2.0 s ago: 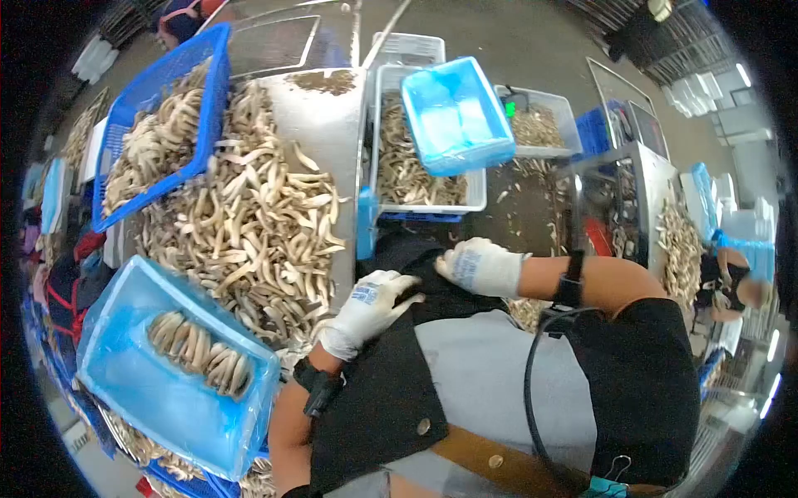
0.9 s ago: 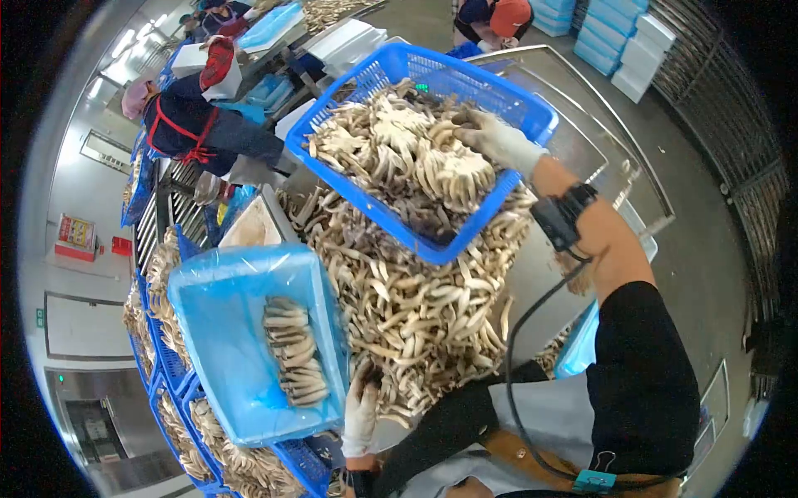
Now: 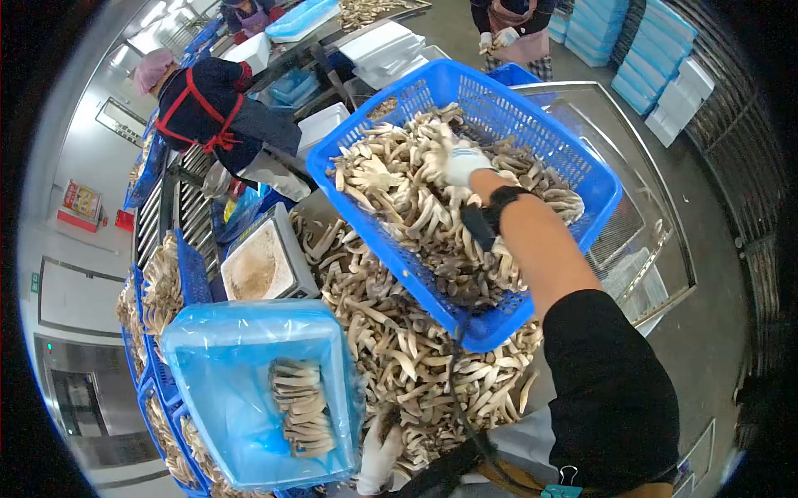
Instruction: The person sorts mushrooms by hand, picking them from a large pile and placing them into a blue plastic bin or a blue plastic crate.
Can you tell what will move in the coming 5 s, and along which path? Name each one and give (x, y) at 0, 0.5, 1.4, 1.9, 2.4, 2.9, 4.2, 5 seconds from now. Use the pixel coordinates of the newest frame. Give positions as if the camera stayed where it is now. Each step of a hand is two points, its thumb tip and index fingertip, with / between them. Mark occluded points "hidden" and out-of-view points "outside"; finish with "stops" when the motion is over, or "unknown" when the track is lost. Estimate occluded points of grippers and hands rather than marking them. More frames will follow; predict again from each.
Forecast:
oyster mushroom cluster: (426, 152) (480, 141) (440, 444) (429, 461) (450, 451) (451, 439) (479, 417) (418, 434)
left hand: (399, 426)/(392, 408) (401, 442)/(390, 417) (419, 483)/(391, 446) (446, 480)/(392, 460) (453, 475)/(410, 451) (443, 476)/(403, 453) (418, 491)/(383, 476) (410, 470)/(406, 428)
right hand: (449, 170)/(446, 137) (506, 144)/(517, 117) (481, 453)/(473, 415) (446, 482)/(410, 456) (422, 467)/(404, 439) (431, 416)/(423, 371) (509, 400)/(496, 386) (422, 421)/(406, 399)

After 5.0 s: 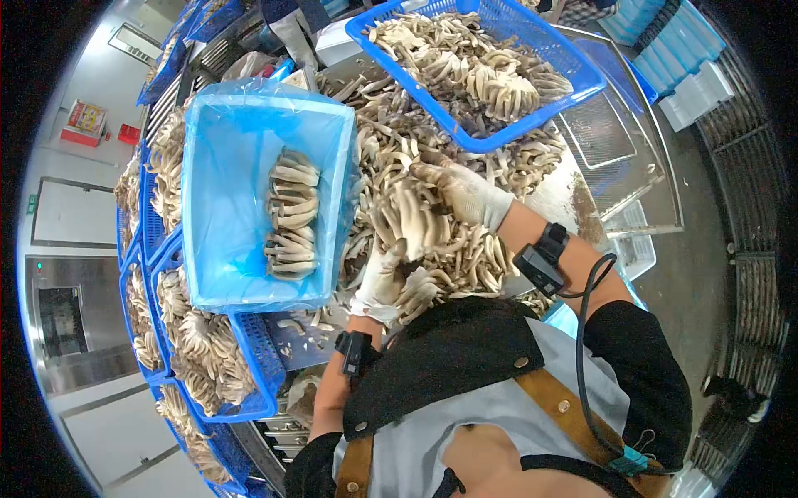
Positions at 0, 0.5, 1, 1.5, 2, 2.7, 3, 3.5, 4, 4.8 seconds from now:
oyster mushroom cluster: (409, 214) (418, 221) (365, 220) (311, 204) (309, 200) (305, 200) (307, 200) (307, 198) (312, 204) (352, 231)
left hand: (397, 243)/(397, 213) (401, 233)/(397, 216) (387, 233)/(372, 204) (337, 230)/(351, 192) (323, 229)/(344, 198) (276, 238)/(301, 179) (286, 234)/(309, 184) (272, 231)/(298, 178) (275, 239)/(296, 187) (323, 253)/(339, 223)
right hand: (419, 167)/(406, 160) (442, 217)/(437, 204) (410, 246)/(391, 217) (359, 256)/(340, 196) (350, 263)/(335, 211) (379, 250)/(350, 230) (361, 241)/(350, 237) (395, 253)/(375, 245) (404, 248)/(400, 220) (415, 221)/(410, 193)

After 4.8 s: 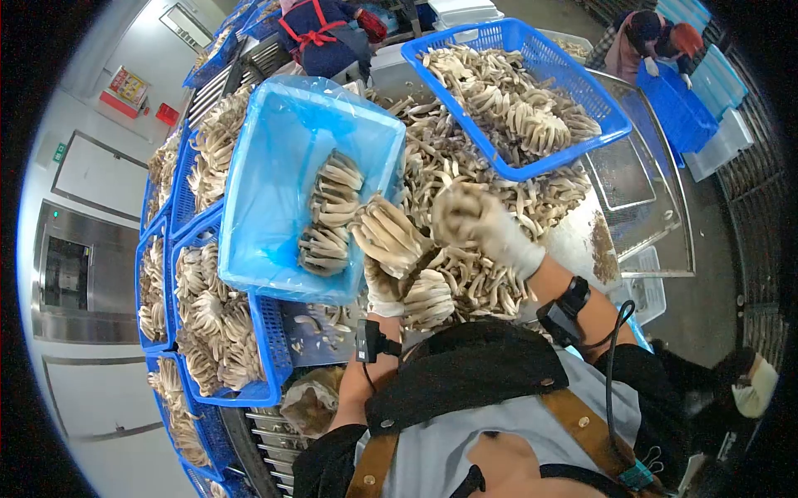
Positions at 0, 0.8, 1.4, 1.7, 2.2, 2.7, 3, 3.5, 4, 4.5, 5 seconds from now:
oyster mushroom cluster: (389, 235) (394, 241) (468, 206) (490, 196) (496, 184) (466, 202) (460, 198) (429, 189) (315, 143) (336, 158) (353, 162)
left hand: (358, 252)/(378, 226) (368, 254)/(390, 231) (472, 264)/(448, 219) (471, 239)/(444, 198) (478, 252)/(475, 237) (427, 203)/(430, 196) (433, 239)/(417, 209) (435, 255)/(429, 237) (359, 160)/(357, 144) (342, 202)/(337, 181) (350, 162)/(346, 145)
right hand: (455, 228)/(452, 204) (455, 274)/(446, 227) (483, 222)/(456, 207) (529, 207)/(484, 188) (532, 200)/(494, 172) (507, 210)/(469, 185) (494, 209)/(465, 188) (442, 201)/(436, 179) (325, 177)/(331, 118) (354, 167)/(349, 154) (399, 174)/(398, 144)

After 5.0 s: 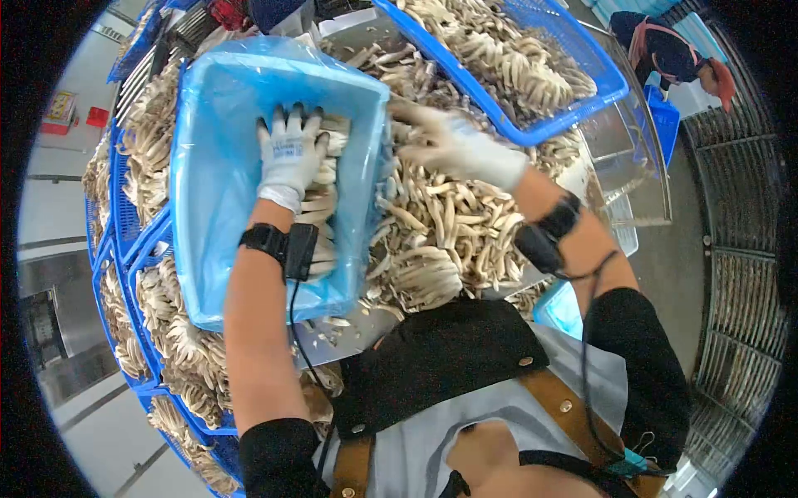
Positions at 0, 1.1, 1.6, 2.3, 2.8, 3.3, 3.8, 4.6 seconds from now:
oyster mushroom cluster: (423, 276) (421, 281) (414, 215) (428, 222) (431, 231) (424, 206) (414, 195) (474, 163)
left hand: (323, 134)/(315, 112) (412, 305)/(405, 288) (365, 250)/(408, 204) (403, 269)/(431, 209) unknown
right hand: (406, 152)/(396, 110) (454, 277)/(448, 254) (490, 242)/(467, 216) (500, 240)/(493, 199) (492, 283)/(474, 228) (491, 256)/(477, 226) (461, 250)/(456, 223) (524, 213)/(482, 157)

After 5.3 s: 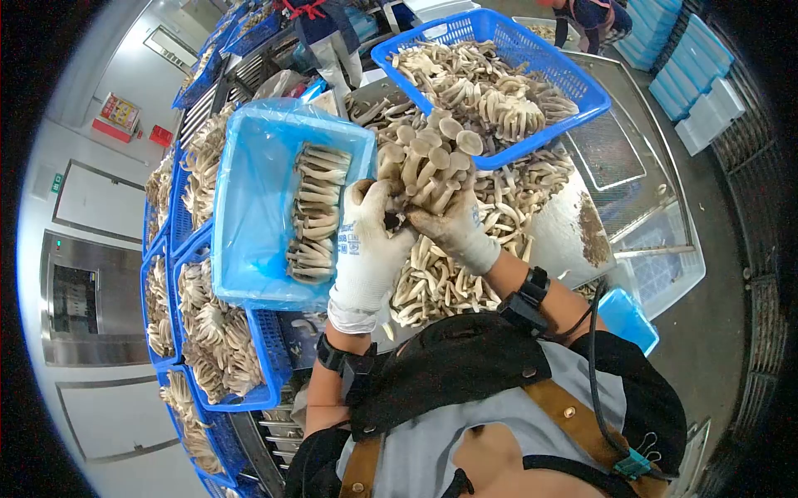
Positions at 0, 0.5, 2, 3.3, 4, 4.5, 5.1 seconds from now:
oyster mushroom cluster: (430, 162) (435, 162) (444, 188) (423, 202) (403, 236) (405, 217) (397, 185)
left hand: (408, 224)/(396, 182) (422, 229)/(426, 210) (442, 227)/(416, 189) (426, 224)/(390, 192) (390, 254)/(387, 222) (385, 227)/(387, 207) (372, 189)/(366, 166)
right hand: (407, 215)/(439, 153) (450, 181)/(445, 151) (488, 191)/(438, 179) (434, 231)/(417, 200) (403, 281)/(404, 219) (411, 241)/(405, 220) (420, 220)/(407, 209)

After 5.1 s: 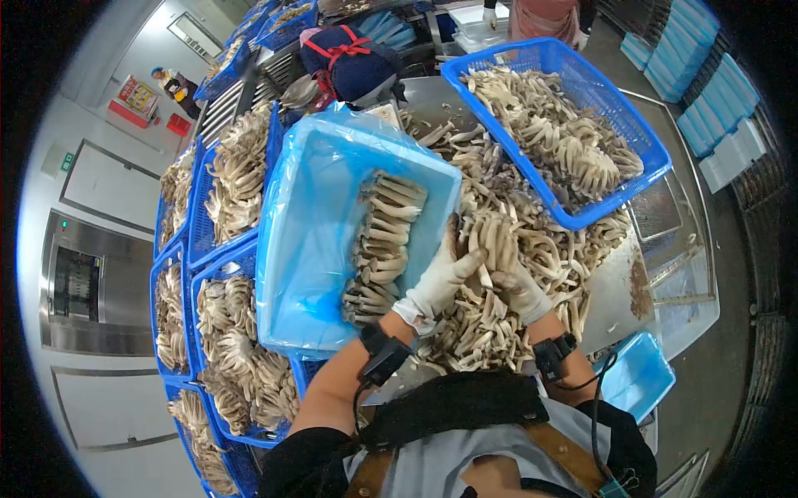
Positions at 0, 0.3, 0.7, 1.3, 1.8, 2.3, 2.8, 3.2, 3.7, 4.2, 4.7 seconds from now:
oyster mushroom cluster: (490, 240) (481, 265) (473, 355) (496, 240) (504, 227) (518, 213) (513, 199) (515, 208) (463, 213) (454, 190) (390, 187)
left hand: (482, 253)/(461, 215) (469, 302)/(453, 259) (466, 370)/(461, 343) (492, 259)/(461, 223) (466, 223)/(476, 202) (520, 239)/(478, 186) (502, 241)/(479, 189) (428, 210)/(420, 186) (412, 220)/(410, 195) (416, 244)/(405, 212) (410, 245)/(404, 217)
right hand: (504, 276)/(488, 261) (482, 314)/(469, 279) (466, 395)/(460, 349) (471, 288)/(482, 242) (481, 270)/(476, 229) (492, 257)/(488, 221) (536, 228)/(499, 202) (539, 233)/(506, 211) (476, 235)/(458, 221) (436, 227)/(447, 190) (402, 195)/(396, 170)

